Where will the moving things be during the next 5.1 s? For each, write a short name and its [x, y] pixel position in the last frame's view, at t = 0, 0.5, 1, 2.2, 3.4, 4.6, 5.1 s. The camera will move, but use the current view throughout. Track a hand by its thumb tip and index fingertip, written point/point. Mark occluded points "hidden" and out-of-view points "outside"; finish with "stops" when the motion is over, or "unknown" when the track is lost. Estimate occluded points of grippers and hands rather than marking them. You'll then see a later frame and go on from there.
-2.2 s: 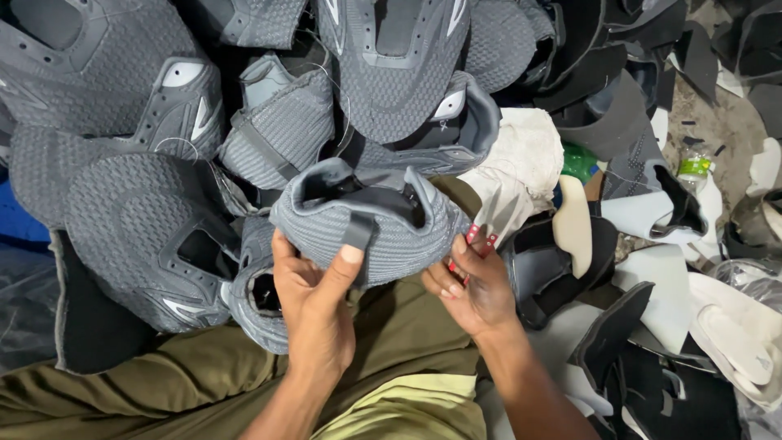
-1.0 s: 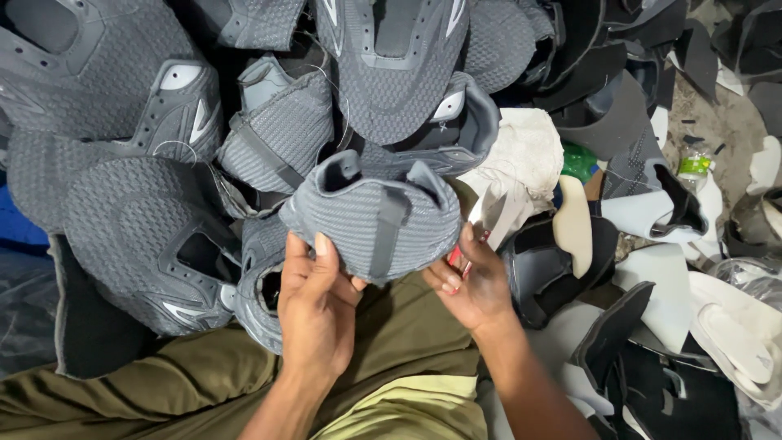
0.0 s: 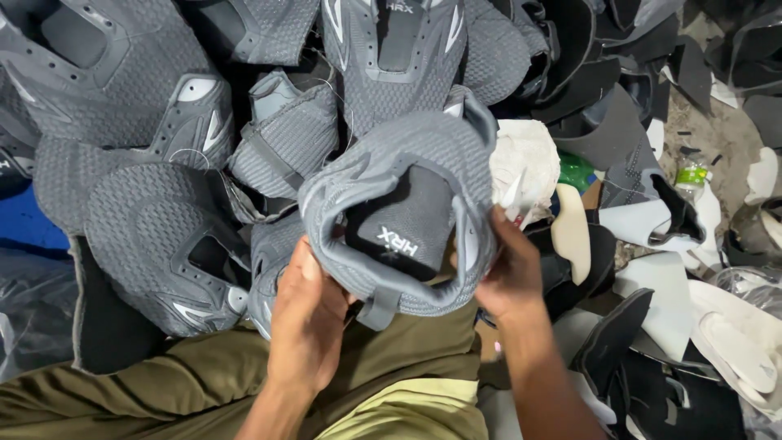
gray knit shoe upper: [401, 210] [428, 219] [435, 206] [419, 216] [443, 244] [325, 225] [258, 221]
red-handled thread snips: [511, 205] [556, 200] [551, 212] [537, 201] [569, 164] hidden hidden
left hand: [309, 266]/[334, 225] [300, 250]/[356, 243] [358, 326]/[344, 235] [377, 299]/[346, 230] [337, 357]/[342, 215] [317, 226]/[317, 208] [194, 168]/[195, 144]
right hand: [501, 208]/[477, 208] [537, 208]/[506, 196] [508, 220]/[496, 184] [527, 195]/[503, 187] [538, 190]/[512, 162] unknown

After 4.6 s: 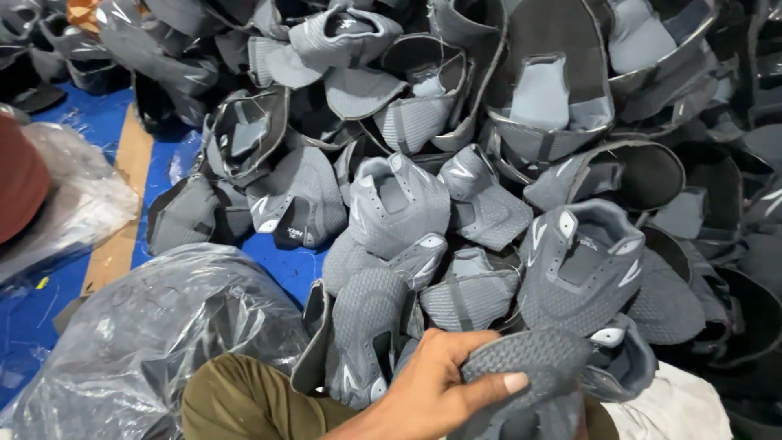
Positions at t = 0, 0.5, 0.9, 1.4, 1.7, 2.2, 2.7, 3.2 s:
gray knit shoe upper: [523, 389] [477, 360] hidden hidden hidden hidden hidden hidden
red-handled thread snips: hidden hidden [553, 375] [538, 369] outside [583, 414] [612, 390] [607, 396]
gray knit shoe upper: [434, 393] [434, 393] [434, 393] [434, 393] [434, 393] [506, 423] [566, 318] [566, 336]
left hand: [522, 386]/[518, 374] [465, 313]/[463, 298] unknown

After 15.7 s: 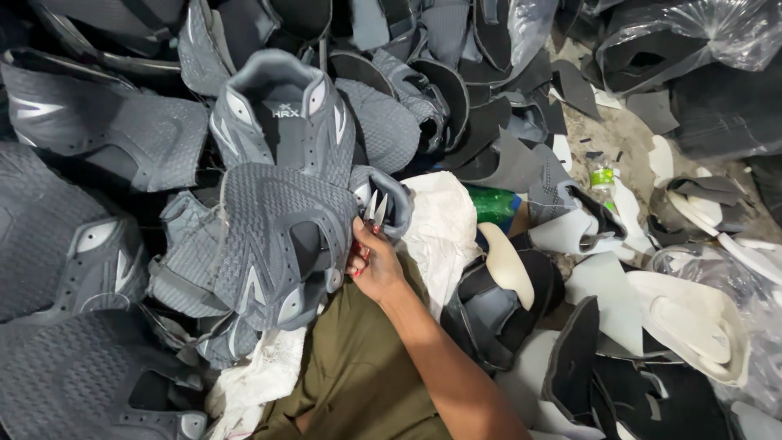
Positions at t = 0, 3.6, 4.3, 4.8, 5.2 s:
gray knit shoe upper: [283, 244] [283, 241] [284, 242] [283, 237] [291, 230]

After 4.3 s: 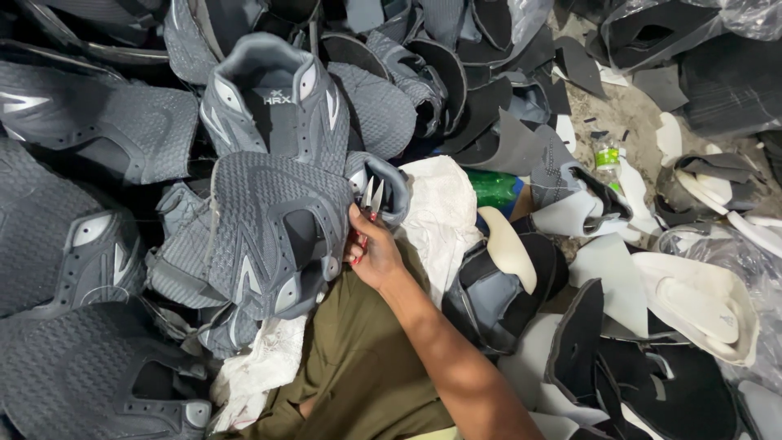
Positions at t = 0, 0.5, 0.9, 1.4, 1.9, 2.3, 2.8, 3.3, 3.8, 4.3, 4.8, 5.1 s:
red-handled thread snips: [368, 210] [366, 208] [376, 203] [396, 254] [401, 267] [399, 289] [395, 288] [396, 291] [376, 297] [312, 316] [328, 316] [306, 321]
gray knit shoe upper: [279, 232] [278, 228] [286, 220] [289, 297] [308, 297] [325, 322] [322, 331] [326, 340] [290, 335] [279, 338] [261, 344] [261, 344]
right hand: [354, 207]/[356, 220] [353, 205]/[361, 220] [361, 202]/[372, 220] [377, 263]/[373, 254] [376, 288]/[387, 277] [374, 314]/[381, 294] [368, 310]/[376, 295] [372, 313]/[377, 301] [360, 322]/[348, 273] [308, 334]/[313, 308] [322, 338]/[332, 304] [298, 344]/[301, 306]

